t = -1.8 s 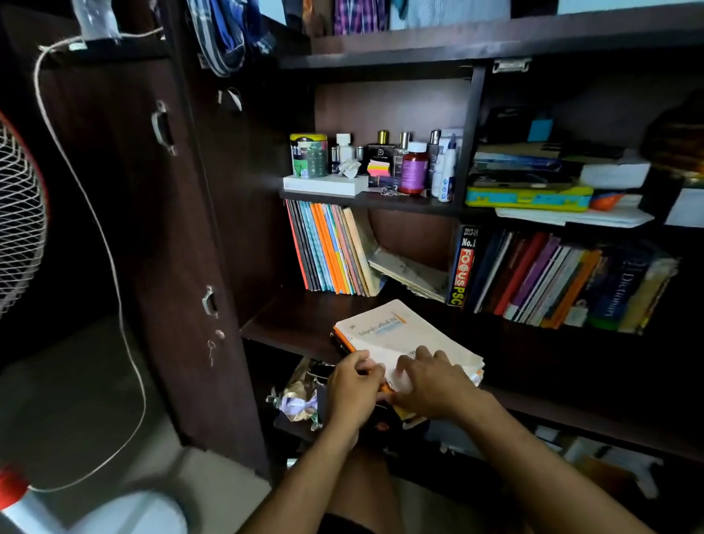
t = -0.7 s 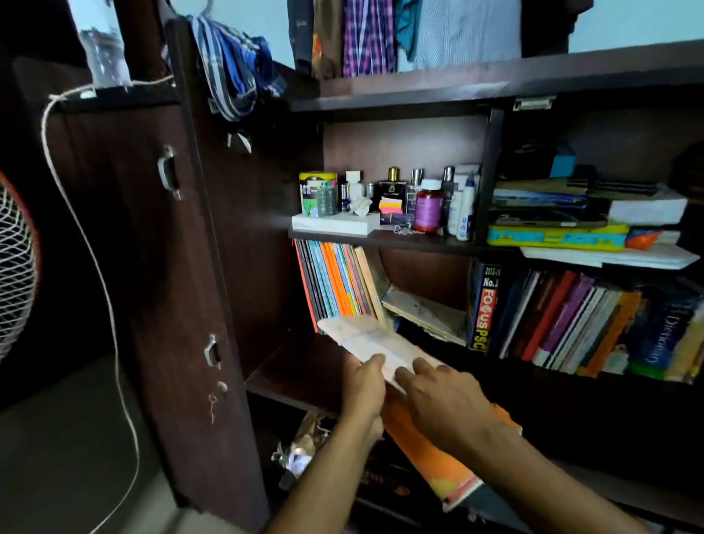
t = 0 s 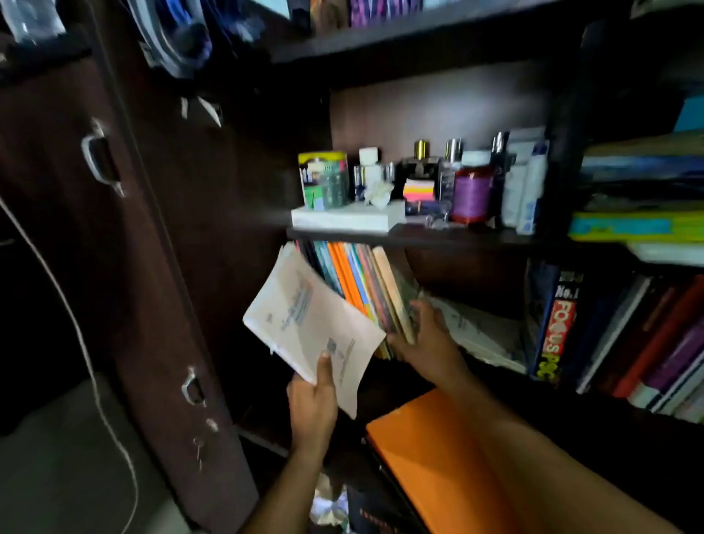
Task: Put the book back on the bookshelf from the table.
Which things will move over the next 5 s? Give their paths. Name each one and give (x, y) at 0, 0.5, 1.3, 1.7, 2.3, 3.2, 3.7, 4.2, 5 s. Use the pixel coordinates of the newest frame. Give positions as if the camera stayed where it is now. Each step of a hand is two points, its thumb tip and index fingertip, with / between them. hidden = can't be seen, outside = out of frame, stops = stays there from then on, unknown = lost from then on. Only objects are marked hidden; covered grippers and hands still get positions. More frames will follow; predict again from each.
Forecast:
white paper booklet: (313, 325) (353, 326) (398, 325) (414, 328) (419, 298) (419, 301) (409, 300) (442, 308) (442, 308)
orange notebook: (440, 462) (440, 462) (440, 462) (440, 462) (440, 462) (440, 462) (440, 462) (442, 452) (359, 328)
tan worn textbook: (396, 292) (399, 289) (437, 283) (439, 283) (443, 284) (434, 289) (415, 300) (404, 299) hidden
left hand: (324, 353)/(319, 346) (341, 357)/(329, 343) (356, 359)/(354, 349) (381, 347)/(380, 337) (432, 317)/(414, 305) (411, 340)/(403, 338) (406, 348)/(398, 341) (413, 414)/(396, 395) (338, 350)/(323, 346)
right hand: (390, 340)/(408, 309) (399, 323)/(408, 305) (430, 315)/(444, 295) (434, 313)/(448, 296) (431, 319)/(450, 297) (409, 316)/(429, 298) (399, 331)/(406, 300) (390, 334)/(404, 303) (399, 319)/(395, 309)

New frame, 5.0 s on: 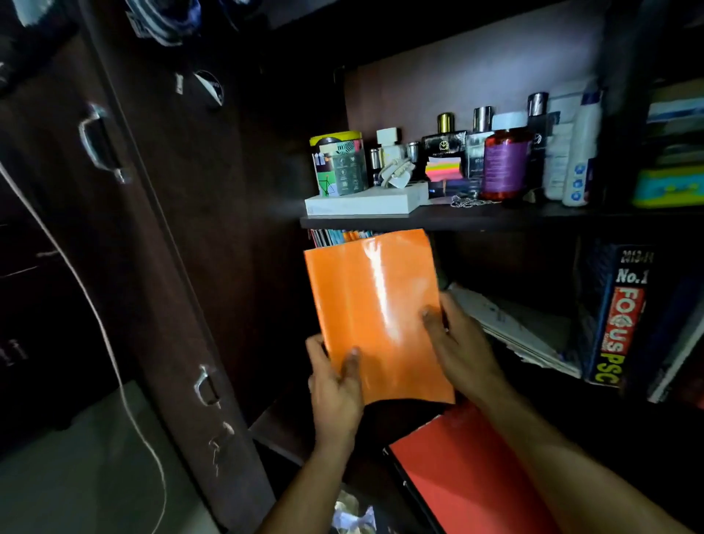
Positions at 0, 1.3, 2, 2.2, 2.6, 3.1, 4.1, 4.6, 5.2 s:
orange notebook: (377, 319) (331, 310) (378, 323) (372, 324) (388, 286) (394, 274) (398, 285) stops
red notebook with black spine: (473, 476) (473, 476) (473, 476) (473, 476) (473, 476) (473, 476) (500, 492) (427, 392) (353, 331)
left hand: (356, 345)/(339, 340) (333, 342)/(299, 330) (371, 352)/(364, 339) (355, 350)/(348, 337) (393, 320)/(376, 304) (398, 308)/(387, 301) (397, 357)/(401, 364) (366, 339)/(387, 348) (307, 344)/(315, 330)
right hand: (424, 309)/(419, 299) (395, 344)/(416, 295) (411, 335)/(429, 295) (405, 334)/(431, 290) (410, 337)/(413, 298) (401, 343)/(397, 320) (427, 451)/(419, 426) (413, 305)/(425, 282) (404, 332)/(405, 312)

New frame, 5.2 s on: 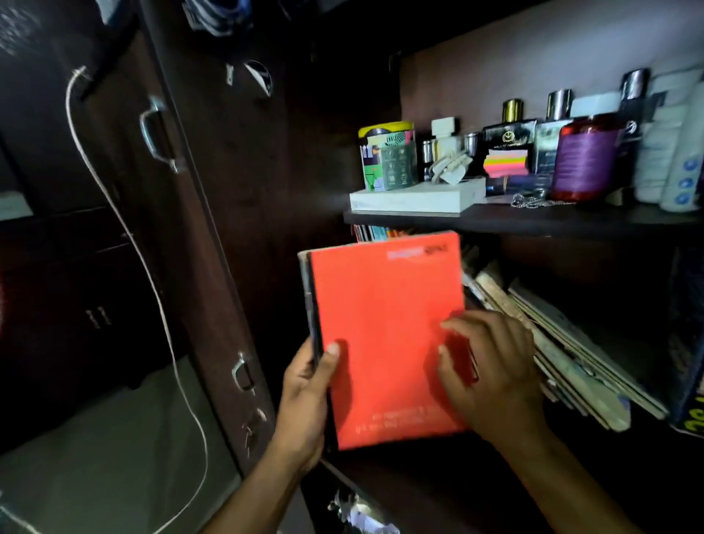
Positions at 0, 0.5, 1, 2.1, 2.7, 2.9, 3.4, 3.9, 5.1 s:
red notebook with black spine: (387, 339) (331, 322) (335, 320) (363, 321) (355, 309) (369, 299) (389, 295) (384, 275) hidden
left hand: (340, 345)/(350, 331) (328, 353)/(326, 348) (333, 354)/(326, 341) (354, 368)/(340, 340) (357, 347)/(343, 314) (384, 340)/(368, 306) (390, 306)/(367, 270) (393, 328)/(383, 279) unknown
right hand: (446, 343)/(449, 321) (407, 406)/(409, 359) (388, 328)/(367, 295) (413, 330)/(412, 307) (408, 379)/(410, 321) (402, 376)/(403, 320) (405, 365)/(411, 341) (398, 370)/(413, 320) unknown

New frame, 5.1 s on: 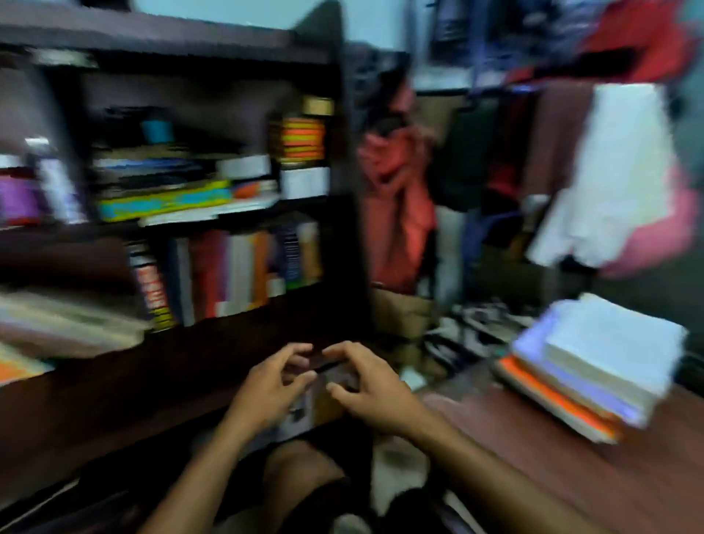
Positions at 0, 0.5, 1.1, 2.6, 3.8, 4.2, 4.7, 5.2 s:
maroon hardcover book: hidden outside outside outside outside (364, 394) (9, 440) (43, 418)
black hardcover book: hidden outside outside outside outside (353, 477) (103, 461) (90, 478)
left hand: (313, 375)/(314, 349) (590, 501)/(601, 450) outside outside (617, 494)/(603, 495) (289, 414)/(292, 383) (25, 474)/(9, 494) (10, 462)/outside
right hand: (329, 386)/(323, 357) (657, 524)/(647, 484) outside outside outside (423, 422)/(429, 379) (121, 459)/(133, 406) (118, 412)/(146, 389)

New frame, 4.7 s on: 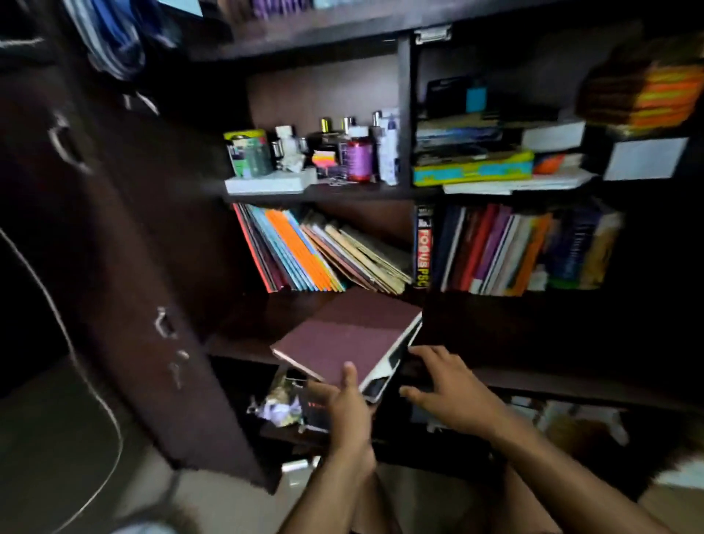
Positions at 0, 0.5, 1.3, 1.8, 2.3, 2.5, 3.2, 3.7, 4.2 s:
maroon hardcover book: (350, 336) (367, 330) (204, 271) (224, 262) (225, 259) (227, 258) (238, 248) (239, 242) (247, 235)
black hardcover book: (385, 378) (376, 386) (371, 335) stops
left hand: (347, 361)/(333, 367) (340, 347)/(328, 348) (228, 311)/(190, 303) (242, 301)/(216, 295) (240, 293)/(206, 292) (240, 294)/(205, 293) (254, 280)/(221, 274) (253, 275)/(225, 251) (268, 263)/(250, 252)
right hand: (401, 386)/(410, 347) (401, 347)/(418, 336) (282, 305)/(278, 278) (255, 260)/(246, 251) (269, 267)/(267, 253) (264, 275)/(264, 260) (261, 298)/(260, 283) (263, 274)/(263, 248) (271, 280)/(260, 255)

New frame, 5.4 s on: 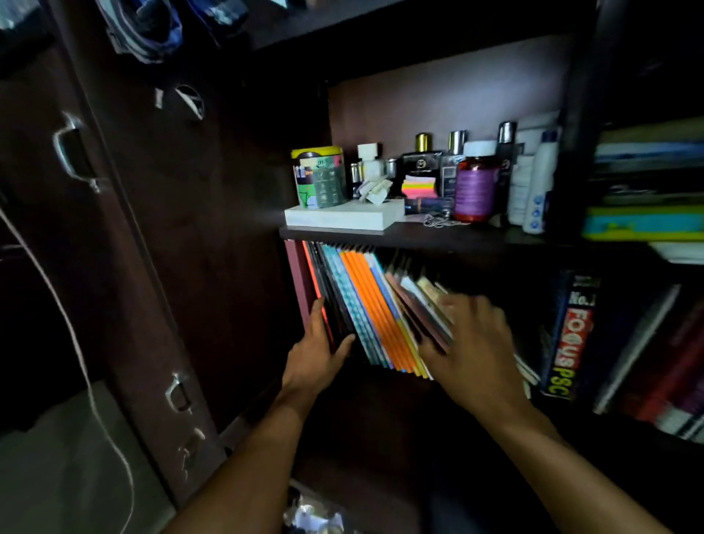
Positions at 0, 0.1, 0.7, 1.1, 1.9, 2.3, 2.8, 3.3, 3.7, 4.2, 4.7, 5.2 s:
black hardcover book: (473, 490) (473, 490) (473, 490) (473, 490) (473, 490) (473, 490) (488, 495) (679, 429) (663, 419) (610, 389) (594, 336) (588, 329)
bunch of worn thin booklets: (526, 372) (469, 314) (437, 308) (431, 307) (431, 298) (436, 301) (438, 310) stops
tan worn textbook: (437, 297) (450, 316) (404, 293) (413, 317) (405, 304) (412, 306) (416, 310) stops
left hand: (356, 333)/(318, 297) (354, 334)/(317, 297) (373, 339)/(332, 286) (410, 366)/(370, 293) (423, 365)/(393, 300) (464, 425)/(443, 369) (463, 442)/(426, 396) (646, 516)/(611, 409) (579, 371)/(531, 295) (532, 362)/(509, 307) (546, 357)/(512, 299) (558, 347)/(516, 300)
right hand: (421, 342)/(435, 312) (447, 369)/(488, 315) (390, 316)/(423, 285) (416, 372)/(428, 319) (399, 366)/(431, 302) (416, 363)/(442, 311) (540, 507)/(564, 466) (571, 506)/(576, 463) (588, 498)/(588, 477) (562, 473)/(567, 449) (555, 379)/(571, 367) (567, 391)/(580, 395)

